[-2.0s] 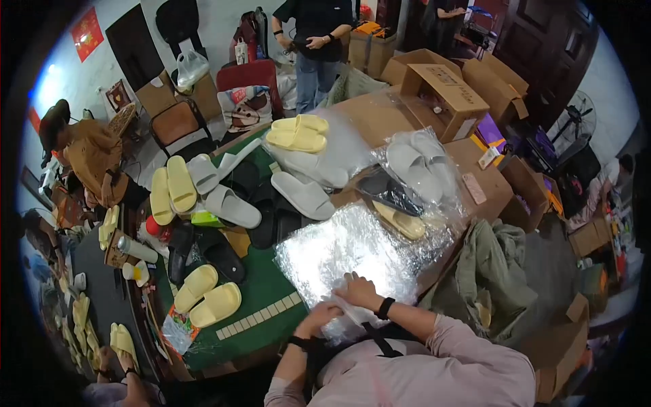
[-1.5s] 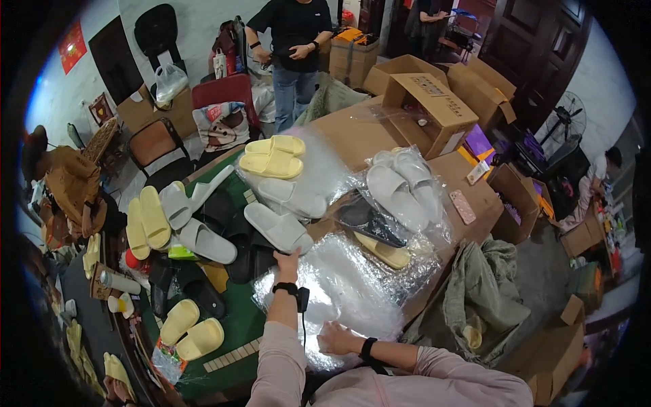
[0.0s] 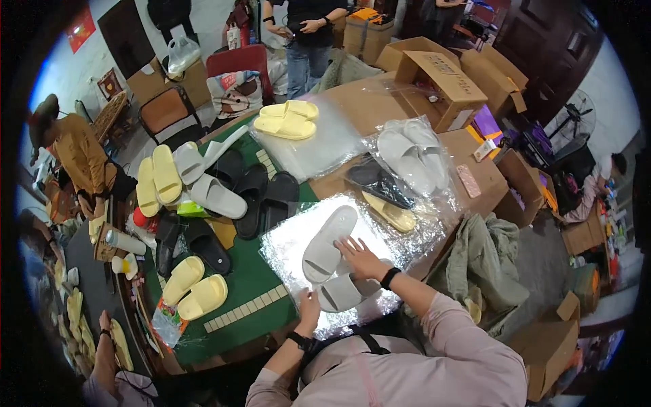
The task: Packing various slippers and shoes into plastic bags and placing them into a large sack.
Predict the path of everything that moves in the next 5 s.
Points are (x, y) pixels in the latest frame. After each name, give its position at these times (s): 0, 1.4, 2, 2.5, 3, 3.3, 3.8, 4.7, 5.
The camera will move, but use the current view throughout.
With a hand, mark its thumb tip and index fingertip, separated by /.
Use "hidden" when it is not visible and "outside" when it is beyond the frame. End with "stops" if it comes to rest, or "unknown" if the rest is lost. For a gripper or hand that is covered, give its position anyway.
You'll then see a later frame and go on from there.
pair of grey slippers: (336, 259) (370, 322) (384, 297) (359, 302) (349, 271) (344, 270) (342, 262) (319, 267) (327, 266)
clear plastic bag: (331, 267) (330, 259) (314, 273) (329, 276) (340, 273) (338, 271) (337, 265) (322, 269) (327, 268)
left hand: (315, 290)/(308, 286) (331, 297)/(331, 289) (336, 298)/(334, 283) (354, 304)/(360, 292) (368, 320)/(376, 308) (340, 308)/(339, 289) (336, 311)/(316, 287) (330, 297)/(333, 289) (336, 291)/(338, 281)
right hand: (355, 273)/(341, 244) (385, 312)/(380, 306) (387, 294)/(392, 291) (377, 292)/(380, 289) (357, 270)/(360, 264) (356, 264)/(361, 264) (345, 260)/(353, 254) (355, 288)/(353, 270) (347, 301)/(338, 268)

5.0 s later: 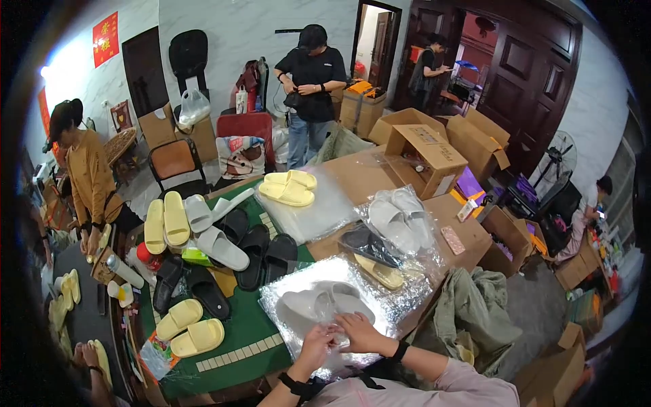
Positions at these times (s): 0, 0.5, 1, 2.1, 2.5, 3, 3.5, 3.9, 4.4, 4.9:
pair of grey slippers: (325, 309) (365, 226) (394, 225) (346, 251) stops
clear plastic bag: (325, 311) (365, 230) (394, 230) (347, 254) stops
pair of yellow slippers: (189, 329) (189, 329) (189, 329) (189, 329) (187, 332) (223, 301) (343, 308) (351, 303) (402, 355) (393, 346)
clear plastic bag: hidden (323, 317) (323, 317) (323, 317) (323, 317) (323, 317) (323, 317) (323, 317) (324, 321) (334, 324)
left hand: (333, 336)/(334, 327) (343, 353)/(340, 343) (339, 366)/(338, 355) (281, 332)/(266, 321) (198, 328)/(176, 326) (230, 316)/(231, 309) (336, 335)/(336, 329) (341, 374)/(340, 359) (332, 360)/(332, 356) (337, 343)/(336, 341)
right hand: (342, 347)/(334, 316) (395, 254)/(382, 243) (402, 258)/(396, 255) (343, 340)/(334, 331) (341, 346)/(332, 332) (340, 345)/(332, 330) (375, 326)/(375, 322) (332, 316)/(335, 310) (419, 355)/(410, 356) (396, 349)/(390, 351)

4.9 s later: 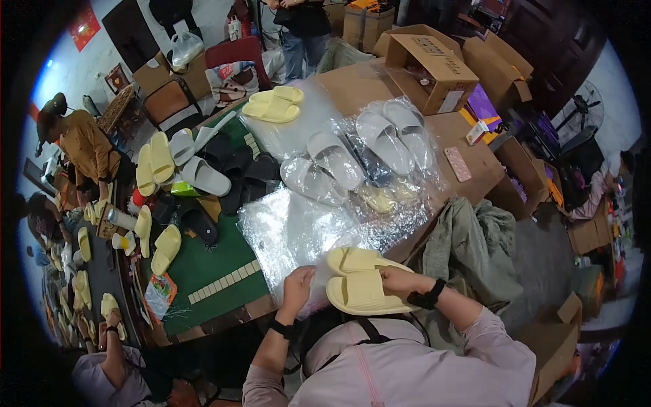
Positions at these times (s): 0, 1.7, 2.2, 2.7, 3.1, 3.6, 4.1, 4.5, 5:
pair of grey slippers: (323, 171) (323, 171) (323, 171) (323, 171) (323, 171) (323, 171) (323, 171) (323, 171) (329, 157)
clear plastic bag: (325, 175) (325, 175) (325, 175) (325, 175) (325, 175) (325, 175) (325, 175) (325, 175) (332, 161)
pair of yellow slippers: (368, 282) (277, 263) (375, 242) (506, 318) (517, 330) (421, 291) (419, 304) stops
clear plastic bag: (310, 249) (285, 265) (380, 255) (502, 322) (514, 329) (425, 292) (421, 304) stops
pair of yellow slippers: (156, 241) (136, 263) (166, 243) (277, 238) (288, 243) stops
large green woven sack: (468, 254) (468, 254) (468, 254) (468, 254) (468, 254) (486, 288) (478, 281) (472, 268) (458, 241)
left hand: (311, 271)/(312, 269) (157, 266)/(147, 264) (173, 235)/(176, 246) (275, 222)/(269, 222) (428, 322)/(459, 302) (392, 319)/(400, 321) (392, 320)/(399, 319) (395, 323)/(398, 321) (385, 318)/(388, 316)
right hand: (373, 285)/(368, 287) (288, 288)/(294, 259) (355, 265)/(377, 245) (484, 329)/(502, 327) (503, 343)/(514, 334) (418, 302)/(415, 294) (434, 334)/(437, 334) (397, 212)/(404, 187) (366, 187)/(369, 184)

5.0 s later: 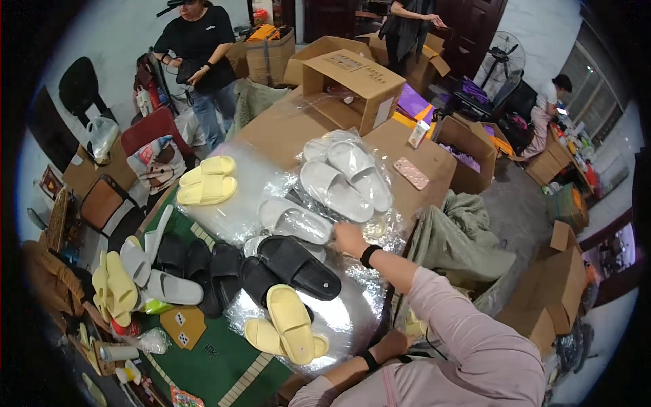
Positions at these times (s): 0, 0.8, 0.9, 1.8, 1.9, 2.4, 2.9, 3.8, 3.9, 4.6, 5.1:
pair of grey slippers: (292, 226) (436, 246) (467, 265) (442, 294) (447, 297) (421, 303) (422, 312) (425, 315) hidden hidden hidden
clear plastic bag: (297, 228) (436, 245) (466, 264) (444, 295) (449, 298) (423, 306) (422, 314) (425, 315) hidden hidden hidden
bagged pair of grey slippers: (346, 183) (425, 195) (457, 223) (448, 260) (455, 259) (440, 265) (444, 271) (451, 270) (451, 270) (451, 270) hidden
bagged pair of grey slippers: (328, 148) (328, 148) (328, 148) (328, 148) (328, 148) (328, 148) (328, 148) (328, 148) (334, 186) (327, 188) (349, 174)
bagged pair of black slippers: (324, 209) (324, 209) (324, 209) (324, 209) (324, 209) (324, 209) (324, 209) (307, 220) (304, 231) (301, 224) (349, 213)
large green woven sack: (453, 259) (434, 293) (426, 293) (451, 274) (456, 276) (463, 278) (465, 267) (455, 255) (456, 252) (455, 250) (463, 261)
left hand: (409, 344)/(411, 340) (416, 336)/(415, 335) (416, 331)/(414, 330) (421, 324)/(419, 325) (425, 328)/(423, 328) (413, 349)/(421, 344) (409, 349)/(410, 347) (397, 344)/(398, 342) (401, 344)/(402, 338) (397, 342)/(399, 340) (400, 342)/(398, 341)
right hand: (338, 236)/(339, 231) (504, 205)/(504, 186) (517, 224)/(515, 210) (457, 285)/(451, 278) (466, 282)/(458, 275) (438, 285)/(434, 284) (442, 302)/(441, 298) (325, 225)/(334, 216) (325, 236)/(331, 228) (325, 226)/(325, 214) (371, 205)/(375, 193)

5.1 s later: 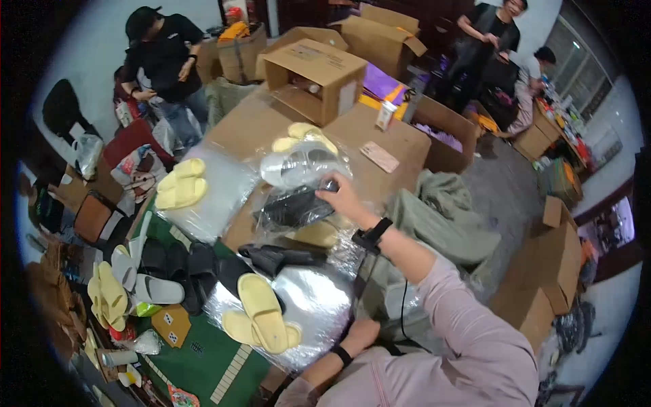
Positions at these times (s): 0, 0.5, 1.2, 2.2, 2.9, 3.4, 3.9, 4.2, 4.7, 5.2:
bagged pair of grey slippers: (300, 166) (441, 258) (415, 268) hidden (437, 255) hidden hidden hidden hidden hidden
bagged pair of black slippers: (297, 206) (442, 309) (414, 319) hidden hidden hidden hidden hidden hidden hidden
bagged pair of yellow slippers: (317, 234) (317, 234) (317, 234) (287, 213) (302, 200) (310, 177) (419, 270) (428, 300) (436, 303) (434, 308)
bagged pair of yellow slippers: (305, 138) (305, 138) (305, 138) (305, 138) (310, 147) (309, 162) (441, 248) (453, 263) (446, 262) (439, 268)
large green woven sack: (432, 244) (429, 246) (439, 251) (416, 238) (431, 231) (421, 247) (418, 245) (430, 242) (433, 240) (448, 232)
left hand: (374, 332)/(373, 331) (393, 331)/(391, 331) (403, 345)/(404, 343) (377, 330)/(376, 329) (374, 330)/(373, 329) (385, 324)/(376, 324) (353, 241)/(348, 235) (388, 198)/(387, 205) (385, 186)/(385, 196) (406, 198)/(402, 200)
right hand: (318, 195)/(322, 182) (466, 293)/(469, 281) (407, 319)/(403, 312) (327, 235)/(324, 230) (326, 183)/(331, 176) (338, 150)/(333, 142) (465, 275)/(463, 266) (454, 288)/(446, 286) (449, 286)/(443, 285) (443, 291)/(436, 281)

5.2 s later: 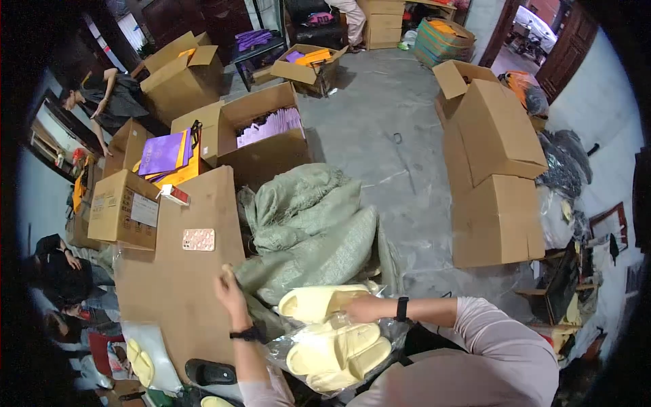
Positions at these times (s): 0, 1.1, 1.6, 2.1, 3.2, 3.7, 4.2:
bagged pair of yellow slippers: (338, 356) (351, 346) (351, 346) (351, 346) (353, 326) (352, 360) outside
bagged pair of yellow slippers: (323, 303) (340, 299) (340, 299) (340, 299) (340, 282) (337, 325) (340, 402)
large green woven sack: (310, 254) (319, 269) (331, 270) (326, 268) (338, 293) (342, 327) (342, 390)
left hand: (231, 275)/(232, 277) (264, 350)/(257, 349) (263, 313)/(257, 314) (250, 305)/(257, 298) (325, 364)/(311, 366) (333, 355)/(334, 348) outside
right hand: (347, 320)/(336, 311) (379, 207)/(380, 212) (385, 186)/(384, 188) (375, 188)/(372, 192) (422, 253)/(425, 250) (427, 306)/(419, 301) (435, 286)/(417, 283)

